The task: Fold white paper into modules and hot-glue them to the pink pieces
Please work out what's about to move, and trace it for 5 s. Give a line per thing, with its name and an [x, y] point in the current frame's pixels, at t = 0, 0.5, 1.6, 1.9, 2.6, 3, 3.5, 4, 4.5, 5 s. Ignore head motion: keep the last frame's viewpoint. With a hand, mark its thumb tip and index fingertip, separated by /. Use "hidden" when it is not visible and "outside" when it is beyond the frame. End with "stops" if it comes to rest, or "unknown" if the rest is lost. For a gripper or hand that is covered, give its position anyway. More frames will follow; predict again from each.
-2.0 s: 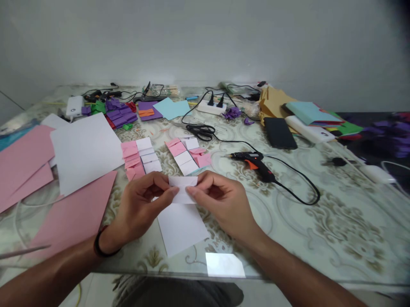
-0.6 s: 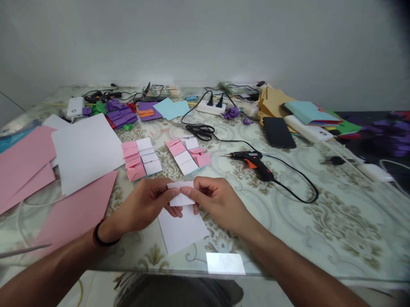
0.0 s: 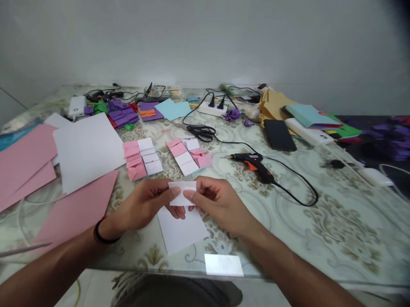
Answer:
left hand: [182, 188]/[186, 206] [183, 198]/[183, 180] [180, 188]/[177, 180] [182, 189]/[180, 201] [173, 179]/[176, 173] [180, 193]/[184, 186] [179, 186]/[189, 180] [179, 189]/[188, 187] [183, 187]/[180, 184] [185, 191]/[182, 196]
right hand: [181, 191]/[197, 202] [190, 180]/[203, 199] [188, 186]/[195, 177] [183, 189]/[186, 191] [191, 199]/[179, 173] [186, 187]/[196, 194] [190, 186]/[187, 183] [189, 188]/[190, 189] [185, 186]/[185, 181] [182, 190]/[184, 194]

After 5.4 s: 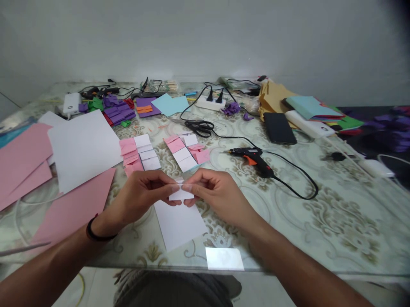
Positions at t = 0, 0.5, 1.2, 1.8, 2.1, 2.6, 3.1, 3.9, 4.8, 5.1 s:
small white folded paper: [181, 191] [182, 180] [177, 184] [178, 188] [180, 193] [177, 200] [173, 191] [173, 193] [176, 201] [179, 198]
left hand: [181, 187]/[179, 191] [179, 191]/[184, 184] [182, 192]/[178, 186] [182, 193]/[179, 198] [183, 194]/[183, 206] [184, 199]/[179, 217] [179, 187]/[175, 206] [180, 191]/[177, 207] [174, 184]/[171, 206] [179, 189]/[171, 210]
right hand: [180, 185]/[186, 189] [190, 188]/[186, 185] [183, 185]/[184, 163] [180, 186]/[186, 195] [180, 188]/[188, 201] [177, 189]/[190, 199] [179, 191]/[190, 202] [180, 192]/[188, 205] [182, 195]/[189, 204] [185, 186]/[192, 196]

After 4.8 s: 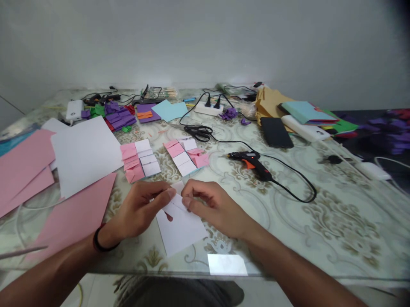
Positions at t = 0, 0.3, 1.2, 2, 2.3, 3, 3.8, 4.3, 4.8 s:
small white folded paper: [176, 206] [179, 202] [177, 195] [179, 194] [178, 196] [177, 196] [179, 187] [180, 192] [180, 182]
left hand: [174, 188]/[171, 210] [179, 193]/[171, 214] [181, 197]/[178, 204] [181, 195]/[173, 210] [182, 195]/[176, 211] [178, 196]/[177, 205] [171, 185]/[172, 184] [177, 194]/[178, 190] [178, 194]/[179, 180]
right hand: [182, 199]/[189, 208] [185, 190]/[191, 200] [179, 191]/[193, 204] [181, 188]/[194, 205] [180, 192]/[192, 208] [179, 192]/[191, 205] [184, 188]/[179, 184] [182, 192]/[180, 194] [186, 189]/[188, 193]

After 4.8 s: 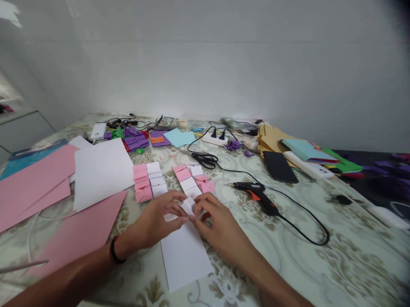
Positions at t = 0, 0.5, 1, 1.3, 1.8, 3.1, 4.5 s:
small white folded paper: [188, 206] [186, 207] [186, 207] [184, 209] [182, 207] [180, 204] [186, 215]
black hot glue gun: [258, 193] [258, 193] [258, 193] [258, 193] [258, 193] hidden [221, 225]
left hand: [185, 218]/[187, 205] [182, 217]/[190, 200] [178, 215]/[186, 206] [178, 215]/[189, 199] [181, 207]/[184, 197] [176, 208]/[188, 196] [184, 223]/[194, 201]
right hand: [193, 215]/[195, 219] [187, 214]/[190, 220] [189, 213]/[190, 210] [184, 213]/[190, 217] [258, 201]/[256, 205] unknown

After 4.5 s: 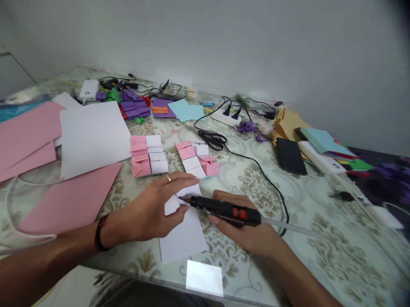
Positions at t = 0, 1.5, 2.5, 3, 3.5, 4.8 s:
small white folded paper: [188, 195] [185, 189] [186, 188] [186, 187] [189, 191] [201, 208]
black hot glue gun: [227, 211] [238, 202] [242, 199] [233, 204] [248, 177] [261, 183]
left hand: [185, 203]/[200, 182] [180, 196]/[198, 176] [179, 193]/[195, 174] [180, 193]/[194, 173] [183, 201]/[198, 178] [191, 213]/[201, 209]
right hand: [208, 213]/[223, 222] [216, 203]/[227, 214] [219, 199]/[233, 210] [216, 206]/[226, 214] [243, 188]/[249, 183] [205, 204]/[206, 199]

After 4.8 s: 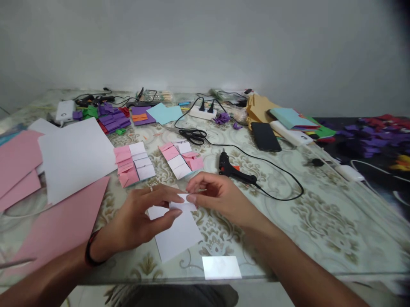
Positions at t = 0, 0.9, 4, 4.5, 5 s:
left hand: [176, 210]/[183, 204] [174, 200]/[175, 203] [172, 203]/[177, 207] [172, 203]/[177, 208] [171, 196]/[177, 201]
right hand: [184, 198]/[188, 193] [176, 202]/[177, 205] [269, 133]/[270, 134] unknown

